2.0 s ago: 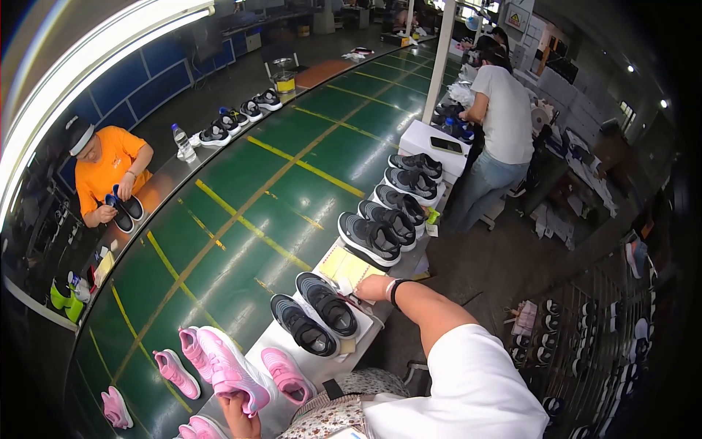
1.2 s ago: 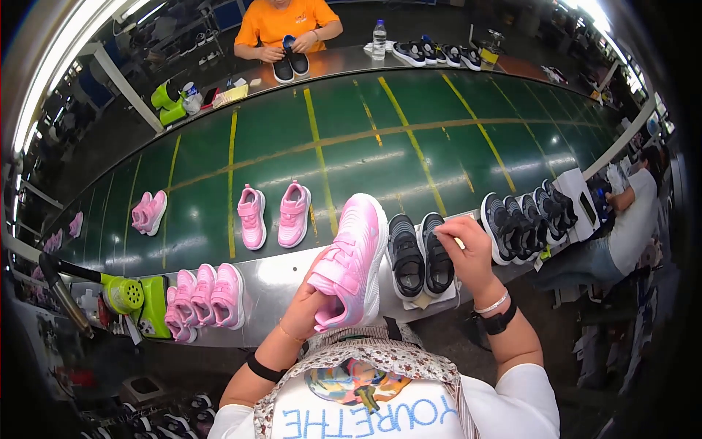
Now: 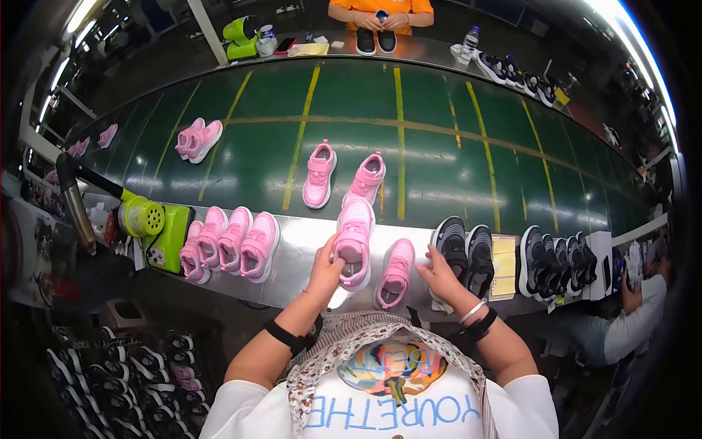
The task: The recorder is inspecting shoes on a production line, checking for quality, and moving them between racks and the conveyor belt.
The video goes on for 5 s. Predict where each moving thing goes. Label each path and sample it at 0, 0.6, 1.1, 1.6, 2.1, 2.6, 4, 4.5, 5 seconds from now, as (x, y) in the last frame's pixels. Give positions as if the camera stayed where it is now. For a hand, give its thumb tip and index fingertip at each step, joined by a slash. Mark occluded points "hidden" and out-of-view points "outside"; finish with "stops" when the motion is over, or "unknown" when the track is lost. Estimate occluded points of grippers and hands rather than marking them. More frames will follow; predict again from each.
pink sneaker: (353, 241) (307, 257) (304, 256) (302, 259) (206, 231) (183, 242) stops
pink sneaker: (395, 273) (395, 273) (334, 261) (333, 262) (236, 226) (203, 235) stops
pink sneaker: (319, 175) (319, 175) (319, 175) (341, 175) (363, 245) (346, 271) (373, 264) (355, 258) (344, 246)
pink sneaker: (366, 180) (366, 180) (372, 195) (375, 198) (358, 251) (337, 276) (337, 264) (322, 253) (301, 252)
left hand: (342, 264)/(341, 236) (310, 286)/(302, 266) (333, 301)/(327, 287) (330, 303)/(324, 288) (250, 274)/(237, 262) (217, 275)/(208, 258) (324, 282)/(327, 267) (306, 273)/(310, 255) (297, 267)/(300, 252)
right hand: (414, 270)/(428, 248) (370, 243)/(367, 228) (381, 171)/(377, 172) (379, 171)/(379, 171) (390, 253)/(397, 249) (366, 292)/(372, 279) (391, 282)/(391, 268) (381, 272)/(378, 255) (376, 260)/(377, 241)

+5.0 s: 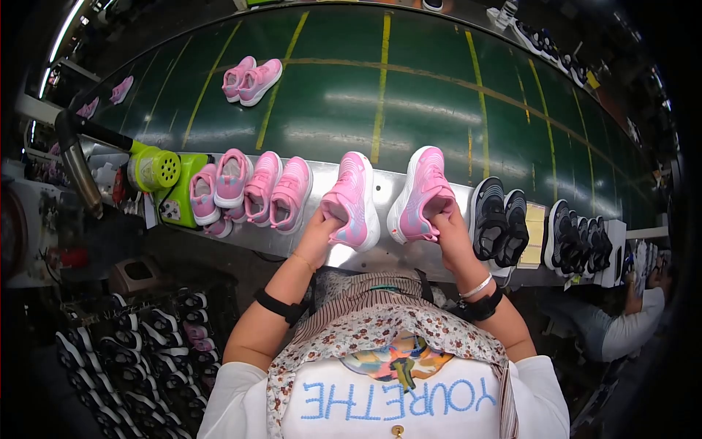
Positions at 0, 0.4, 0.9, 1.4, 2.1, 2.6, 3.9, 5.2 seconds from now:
pink sneaker: (204, 193) (204, 193) (204, 193) (200, 190) (177, 206) (177, 272) (210, 204) (216, 199)
pink sneaker: (231, 178) (231, 178) (231, 178) (230, 171) (196, 178) (183, 242) (233, 191) (241, 185)
pink sneaker: (421, 195) (425, 185) (395, 208) (366, 213) (354, 192) (375, 210) stops
pink sneaker: (350, 201) (340, 217) (340, 216) (338, 219) (333, 198) (357, 204) stops
pink sneaker: (218, 227) (218, 227) (218, 227) (218, 227) (218, 227) (218, 227) (218, 227) (254, 191)
pink sneaker: (232, 193) (232, 193) (232, 193) (232, 193) (232, 193) (232, 193) (292, 180) (310, 183)
pink sneaker: (291, 194) (291, 194) (291, 194) (291, 194) (291, 194) (291, 194) (291, 194) (353, 201)
left hand: (343, 218)/(346, 201) (326, 231)/(323, 206) (334, 240)/(331, 232) (238, 184)/(225, 167) (203, 209)/(197, 206) (198, 266)/(196, 262) (250, 223)/(238, 220) (263, 211)/(247, 208)
right hand: (433, 215)/(431, 195) (437, 203)/(443, 185) (411, 221)/(414, 207) (373, 262)/(361, 244) (351, 225)/(360, 210) (307, 221)/(290, 201) (287, 226)/(275, 208) (353, 220)/(377, 230)

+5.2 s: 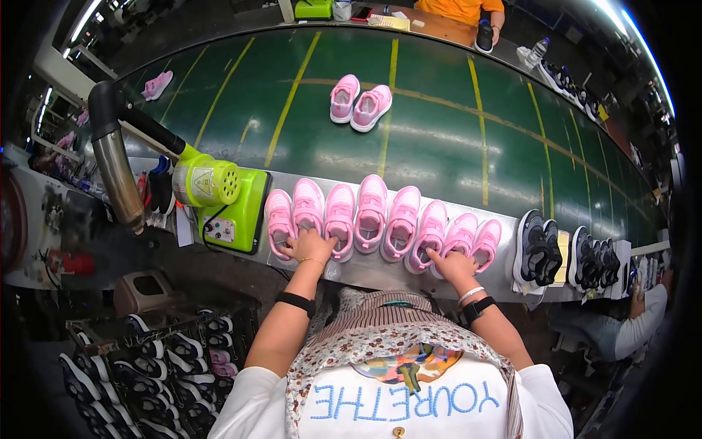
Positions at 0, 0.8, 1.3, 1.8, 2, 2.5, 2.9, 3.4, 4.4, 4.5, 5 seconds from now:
pink sneaker: (280, 223) (278, 224) (280, 222) (274, 274) (276, 276) (278, 274) (279, 310) (267, 386) outside outside outside
pink sneaker: (308, 211) (307, 212) (308, 208) (296, 249) (293, 247) (296, 244) (291, 272) (259, 346) outside outside outside
pink sneaker: (339, 221) (338, 222) (338, 220) (327, 251) (326, 246) (330, 243) (328, 267) (290, 329) outside outside outside
pink sneaker: (371, 213) (371, 213) (371, 213) (371, 213) (371, 213) (359, 209) (354, 215) (300, 237) outside outside outside
pink sneaker: (400, 223) (400, 223) (399, 220) (385, 232) (383, 236) (391, 217) (387, 224) (331, 243) outside outside outside
pink sneaker: (428, 235) (426, 235) (430, 226) (423, 213) (422, 215) (422, 206) (416, 205) (359, 204) outside outside outside
left hand: (335, 240)/(313, 235) (330, 239)/(314, 237) (330, 238)/(316, 235) (333, 260)/(325, 264) (327, 253)/(321, 257) (326, 251)/(319, 255) (335, 272)/(324, 277) (310, 325)/(302, 334) outside outside outside
right hand: (430, 253)/(445, 262) (438, 266)/(454, 258) (394, 258)/(400, 244) (410, 256)/(410, 243) (408, 261)/(395, 241) (364, 237)/(380, 232) (381, 251)/(393, 236) (343, 274)/(349, 252) outside outside outside

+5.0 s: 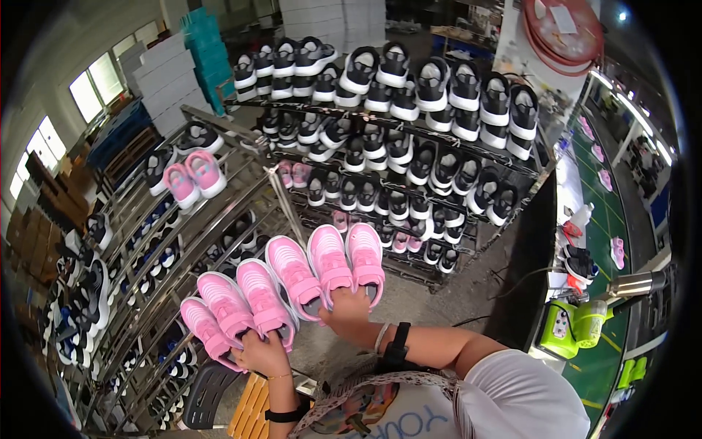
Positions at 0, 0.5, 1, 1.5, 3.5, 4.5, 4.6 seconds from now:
pink sneaker: (208, 331) (310, 298) (351, 283) (356, 265) (382, 262) hidden hidden
pink sneaker: (229, 308) (334, 287) (372, 282) (371, 264) (395, 265) hidden hidden
pink sneaker: (264, 301) (363, 295) (392, 295) (384, 275) (406, 267) hidden hidden
pink sneaker: (295, 277) (392, 292) (409, 309) (398, 286) (417, 269) hidden hidden
pink sneaker: (331, 263) (421, 286) (432, 304) (412, 285) (426, 274) hidden hidden
pink sneaker: (365, 261) (445, 295) (449, 315) (425, 294) (437, 278) hidden hidden
pink sneaker: (564, 413) (564, 413) (564, 413) (564, 413) (564, 413) outside outside
pink sneaker: (552, 431) (552, 431) (552, 431) (552, 431) (552, 431) outside outside
left hand: (268, 329)/(256, 335) (351, 319)/(337, 320) (377, 317)/(366, 317) (376, 289)/(366, 290) (374, 306)/(374, 305) (461, 412)/(462, 405) (464, 412)/(465, 406)
right hand: (322, 311)/(336, 300) (400, 319)/(414, 316) (413, 327)/(423, 331) (399, 298)/(407, 302) (419, 419)/(421, 419) outside outside

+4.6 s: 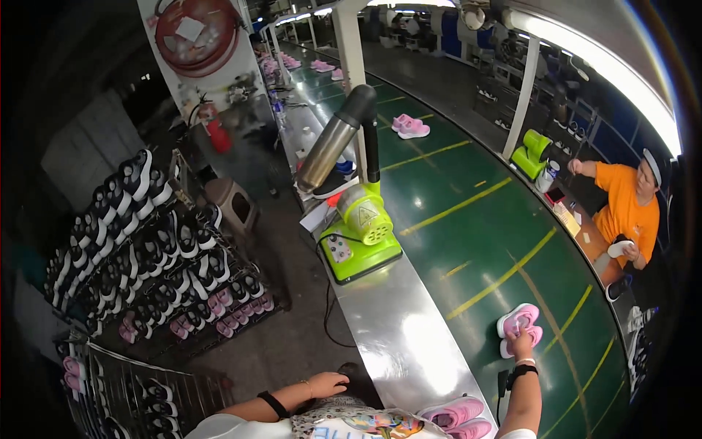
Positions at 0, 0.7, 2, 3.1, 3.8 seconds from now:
pink sneaker: (518, 320) (401, 355) (406, 323) (408, 325) (399, 334)
pink sneaker: (523, 340) (420, 371) (447, 354) (446, 351) (442, 370)
left hand: (347, 389)/(349, 381) (393, 365)/(402, 341) (381, 342)/(396, 307) (378, 354)/(397, 320) (387, 316)/(414, 316)
right hand: (507, 336)/(517, 327) (420, 388)/(441, 377) (436, 383)/(469, 362) (431, 391)/(467, 366) (472, 381)/(464, 362)

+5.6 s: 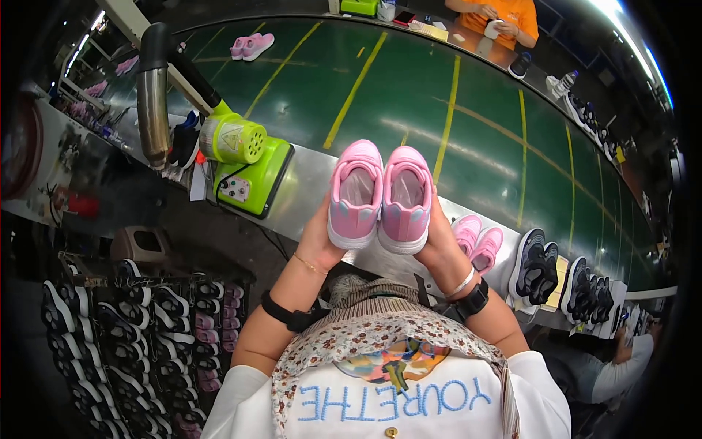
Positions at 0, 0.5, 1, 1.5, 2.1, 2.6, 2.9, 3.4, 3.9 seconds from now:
pink sneaker: (355, 194) (361, 190) (359, 215) (398, 214) (412, 218) (376, 231) (384, 220) (451, 190) (511, 151)
pink sneaker: (406, 200) (408, 194) (389, 211) (409, 172) (430, 167) (420, 212) (427, 206) (479, 186) (551, 170)
left hand: (332, 191)/(355, 185) (335, 188)/(352, 179) (344, 235)/(347, 220) (311, 231)/(319, 231) (328, 201)/(339, 201) (383, 242)/(405, 204) (383, 227)/(403, 191) (377, 231)/(373, 199) (429, 244)/(427, 223)
right hand: (429, 183)/(401, 180) (430, 184)/(405, 182) (394, 231)/(392, 218) (461, 186)/(426, 179) (482, 198)/(447, 186) (399, 285)/(414, 266) (399, 279)/(413, 261) (461, 214)/(470, 199) (500, 239)/(511, 225)

